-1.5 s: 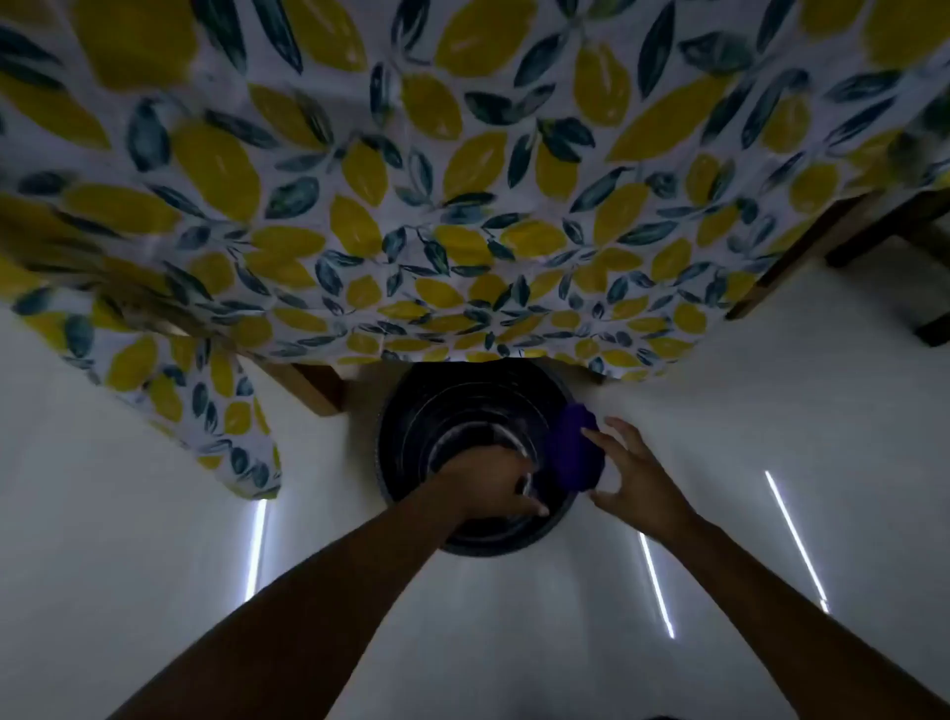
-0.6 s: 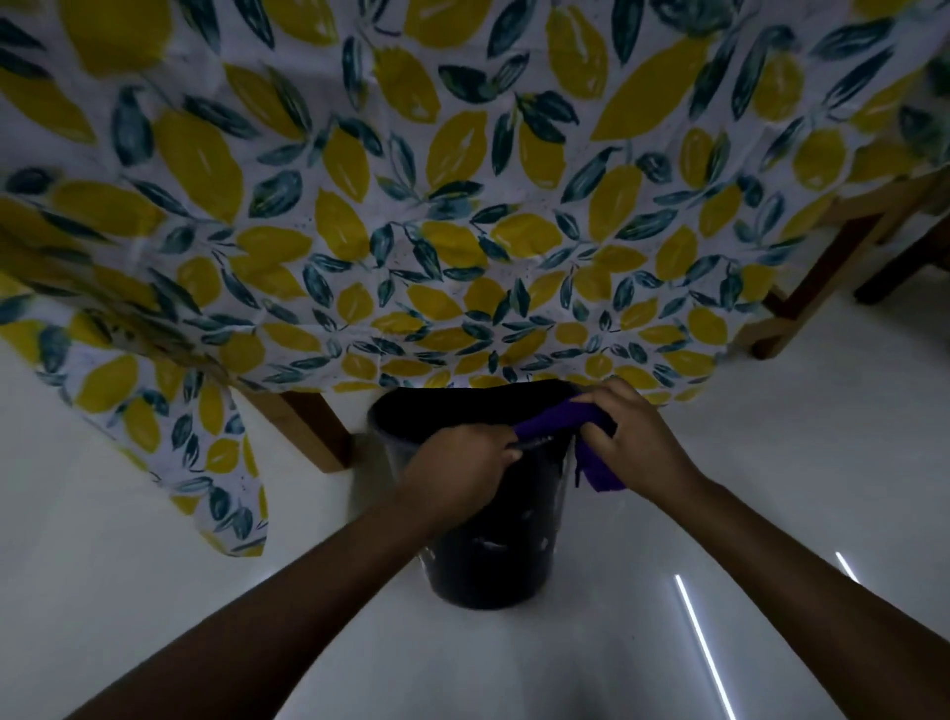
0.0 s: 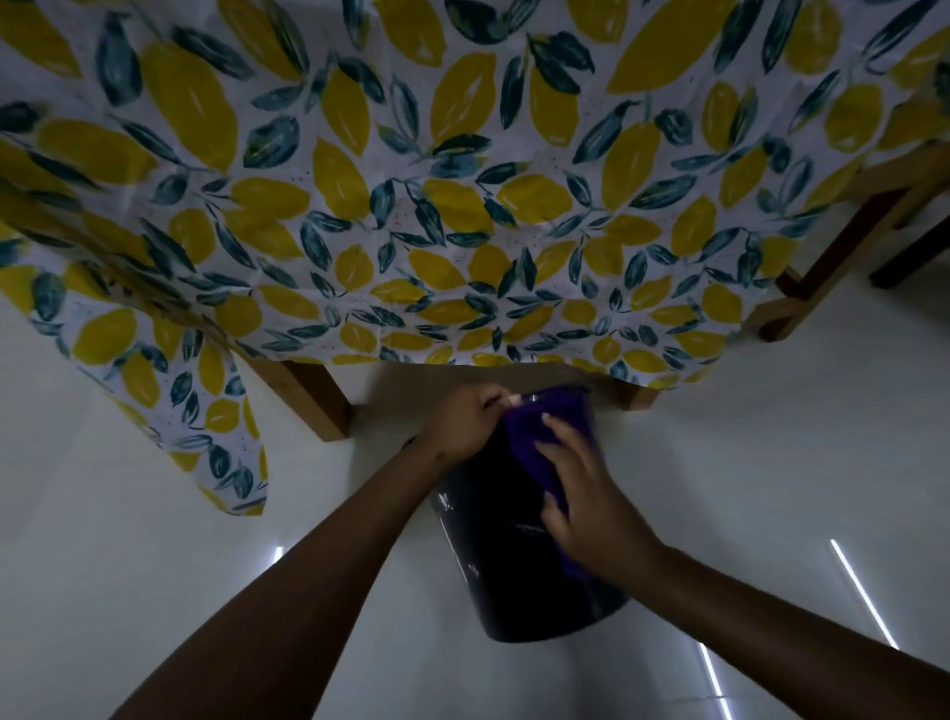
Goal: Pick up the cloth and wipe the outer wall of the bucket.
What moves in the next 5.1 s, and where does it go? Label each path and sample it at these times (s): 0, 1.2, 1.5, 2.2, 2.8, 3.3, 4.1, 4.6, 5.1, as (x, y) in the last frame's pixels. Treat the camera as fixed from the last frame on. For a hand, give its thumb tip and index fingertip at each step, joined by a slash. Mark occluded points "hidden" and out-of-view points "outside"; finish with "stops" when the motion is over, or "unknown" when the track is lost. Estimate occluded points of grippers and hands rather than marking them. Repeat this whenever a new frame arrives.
black plastic bucket: (522, 520) (512, 520) (514, 520) (501, 514) (504, 513) (496, 512) (508, 521) (520, 523) (518, 511)
purple cloth: (546, 450) (548, 489) (549, 465) (535, 517) (514, 531) (511, 518) (578, 485) (532, 475) (529, 529)
left hand: (511, 399)/(513, 415) (503, 401)/(505, 409) (502, 399)/(505, 400) (489, 397)/(486, 409) (499, 395)/(491, 409) (488, 393)/(488, 403) (497, 410)/(488, 418) (502, 410)/(504, 417) (495, 403)/(488, 416)
right hand: (542, 498)/(534, 448) (543, 544)/(521, 493) (546, 483)/(535, 435) (512, 578)/(480, 533) (500, 597)/(465, 556) (510, 568)/(476, 536) (593, 451)/(577, 423) (526, 525)/(506, 479) (509, 588)/(480, 554)

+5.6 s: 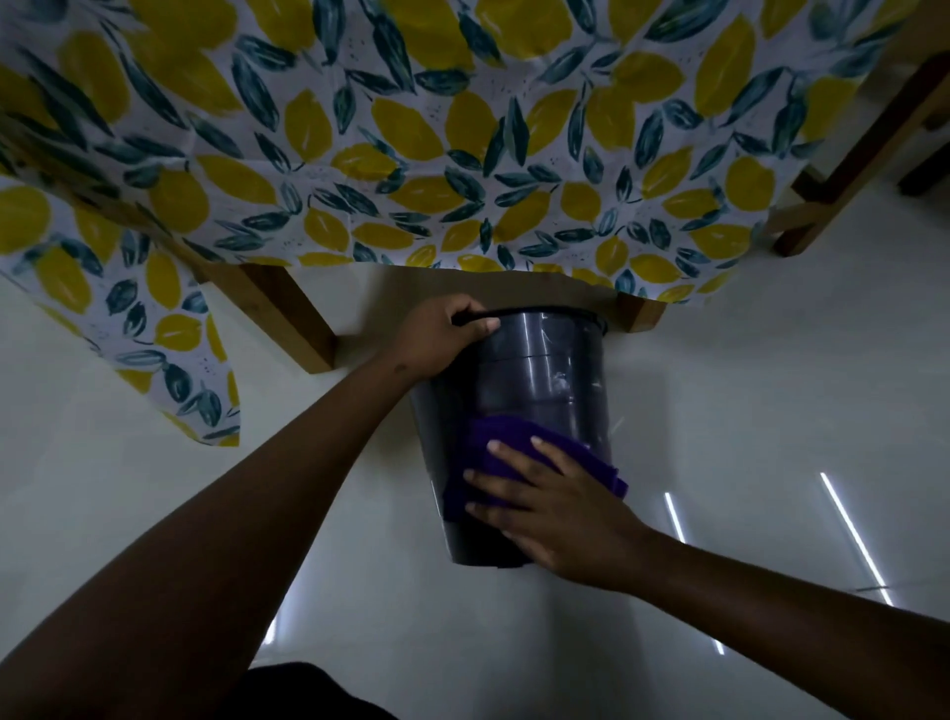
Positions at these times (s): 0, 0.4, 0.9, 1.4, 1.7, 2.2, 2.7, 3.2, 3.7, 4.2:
black plastic bucket: (514, 434) (513, 442) (506, 434) (503, 435) (507, 435) (505, 438) (492, 437) (491, 440) (492, 438) (487, 433)
purple cloth: (522, 465) (531, 438) (524, 423) (518, 408) (528, 420) (539, 381) (550, 404) (527, 390) (516, 394) (506, 414)
right hand: (509, 529)/(474, 499) (513, 494)/(481, 459) (512, 467)/(484, 430) (522, 454)/(500, 410) (514, 473)/(490, 428) (542, 425)/(522, 380) (568, 388)/(548, 356) (528, 431)/(515, 384) (523, 433)/(505, 386) (514, 460)/(491, 415)

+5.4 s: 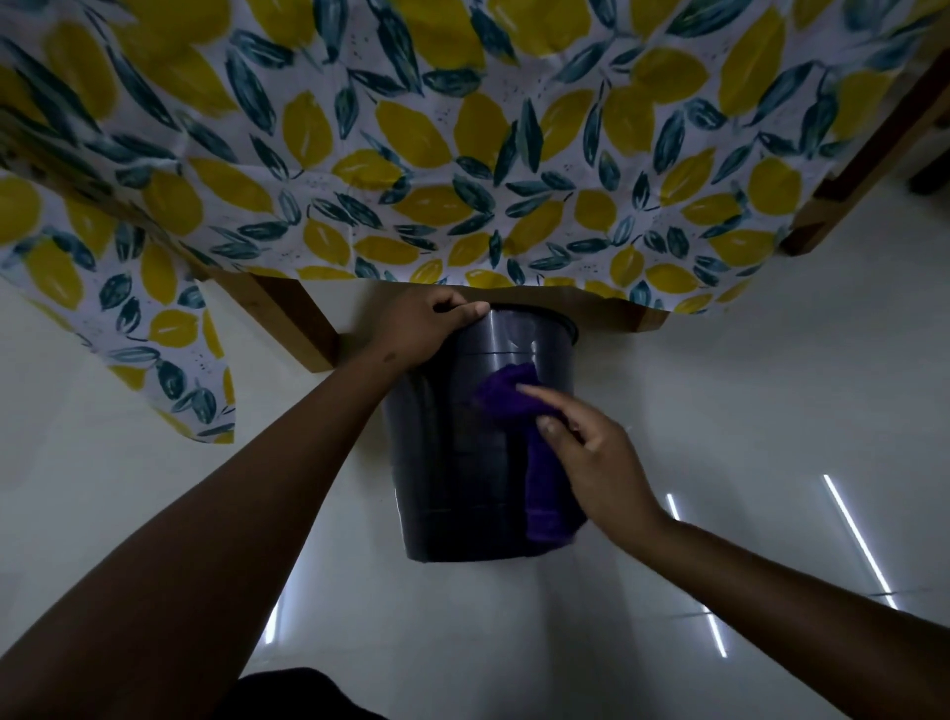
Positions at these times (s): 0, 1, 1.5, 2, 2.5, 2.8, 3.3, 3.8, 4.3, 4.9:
black plastic bucket: (479, 434) (472, 437) (478, 442) (475, 434) (476, 432) (476, 434) (499, 418) (500, 431) (490, 418) (491, 411)
purple cloth: (537, 438) (502, 413) (508, 465) (495, 487) (501, 450) (510, 424) (518, 459) (517, 426) (497, 444) (530, 406)
left hand: (485, 305)/(467, 326) (487, 328)/(458, 328) (487, 331)/(458, 330) (474, 327)/(452, 324) (468, 319)/(447, 323) (487, 314)/(467, 318) (480, 306)/(463, 311) (486, 314)/(485, 311) (469, 306)/(462, 307) (470, 298)/(450, 312)
right hand: (544, 418)/(525, 384) (500, 470)/(495, 405) (506, 535)/(460, 487) (497, 540)/(448, 505) (505, 507)/(469, 466) (529, 451)/(501, 409) (509, 509)/(464, 472) (513, 481)/(466, 444) (506, 485)/(464, 448) (543, 429)/(521, 381)

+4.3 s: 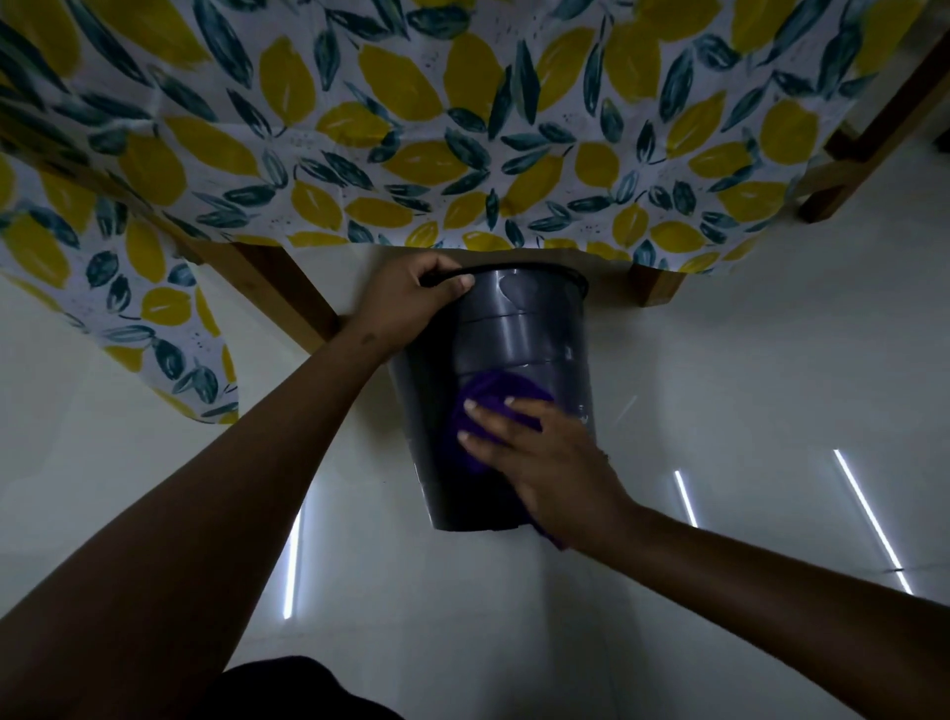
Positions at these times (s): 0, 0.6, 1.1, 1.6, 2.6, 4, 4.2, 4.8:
black plastic bucket: (494, 396) (495, 389) (497, 387) (494, 391) (490, 398) (480, 387) (522, 368) (501, 360)
purple cloth: (502, 423) (535, 383) (520, 421) (523, 434) (558, 374) (504, 431) (546, 368) (557, 373)
left hand: (469, 279)/(462, 281) (471, 270)/(449, 286) (472, 270)/(468, 268) (501, 277)/(481, 275) (480, 275)/(465, 280) (456, 293)/(445, 281) (467, 299)/(453, 293) (467, 284)/(469, 239)
right hand: (512, 465)/(467, 427) (549, 407)/(526, 357) (518, 464)/(471, 429) (506, 475)/(469, 449) (561, 366)/(557, 322) (524, 470)/(478, 442) (560, 397)/(530, 359) (580, 370)/(558, 326)

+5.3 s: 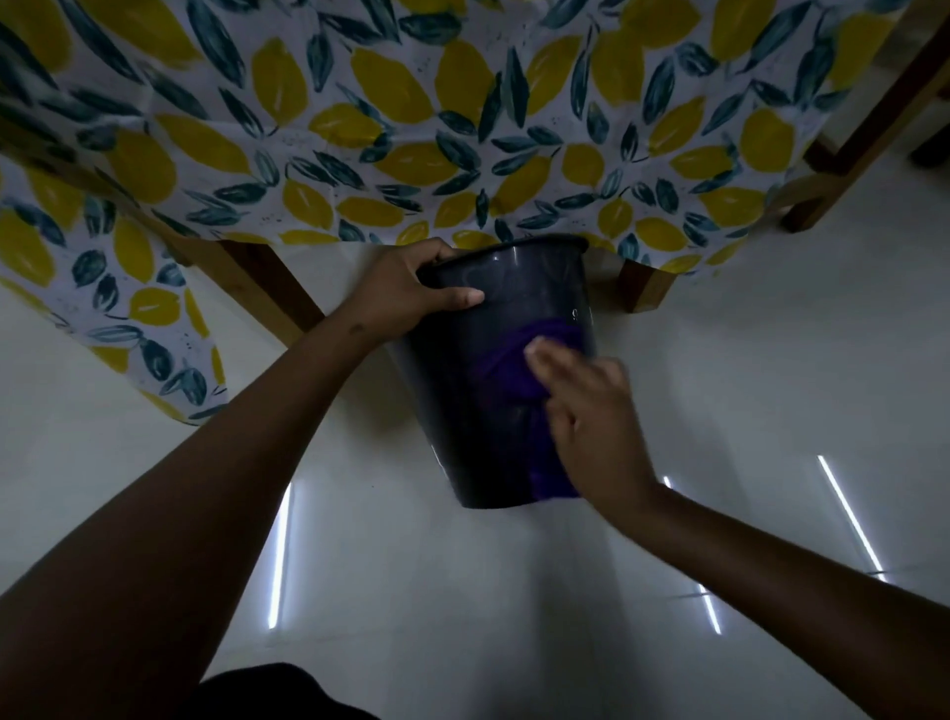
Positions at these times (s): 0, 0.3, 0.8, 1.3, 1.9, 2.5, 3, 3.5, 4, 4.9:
black plastic bucket: (499, 371) (496, 369) (489, 366) (480, 368) (490, 391) (491, 396) (496, 401) (492, 410) (496, 399) (487, 408)
purple cloth: (534, 386) (524, 400) (534, 395) (547, 392) (554, 366) (529, 421) (527, 358) (549, 357) (562, 369) (516, 429)
left hand: (476, 297)/(464, 277) (470, 292)/(460, 265) (468, 289)/(459, 248) (451, 290)/(447, 247) (479, 309)/(453, 290) (477, 311)/(457, 292) (485, 312)/(464, 292) (467, 325)/(449, 303) (475, 312)/(445, 298) (472, 335)/(465, 297)
right hand: (559, 395)/(535, 348) (537, 448)/(506, 402) (543, 461)/(514, 408) (572, 416)/(539, 383) (577, 368)/(556, 315) (506, 471)/(462, 447) (523, 400)/(483, 376) (576, 376)/(550, 318) (582, 372)/(570, 316) (501, 509)/(445, 468)

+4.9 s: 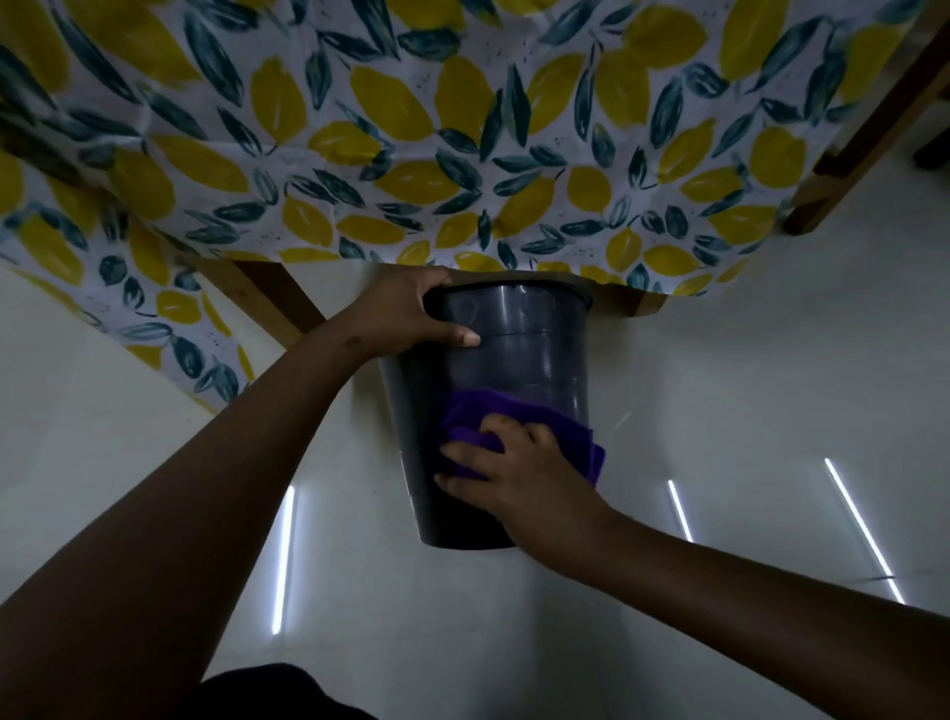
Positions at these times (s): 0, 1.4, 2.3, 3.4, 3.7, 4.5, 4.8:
black plastic bucket: (487, 413) (470, 423) (498, 406) (483, 416) (459, 415) (480, 417) (484, 422)
purple cloth: (517, 434) (509, 454) (520, 423) (512, 471) (495, 443) (516, 450) (545, 360)
left hand: (472, 340)/(465, 302) (461, 346)/(458, 299) (489, 306)/(467, 305) (456, 303)/(439, 312) (419, 310)/(407, 320) (470, 297)/(449, 306) (455, 306)/(439, 316)
right hand: (502, 515)/(446, 473) (489, 521)/(442, 510) (503, 478)/(454, 456) (487, 541)/(431, 524) (514, 483)/(476, 465) (489, 496)/(446, 487) (582, 385)/(542, 330)

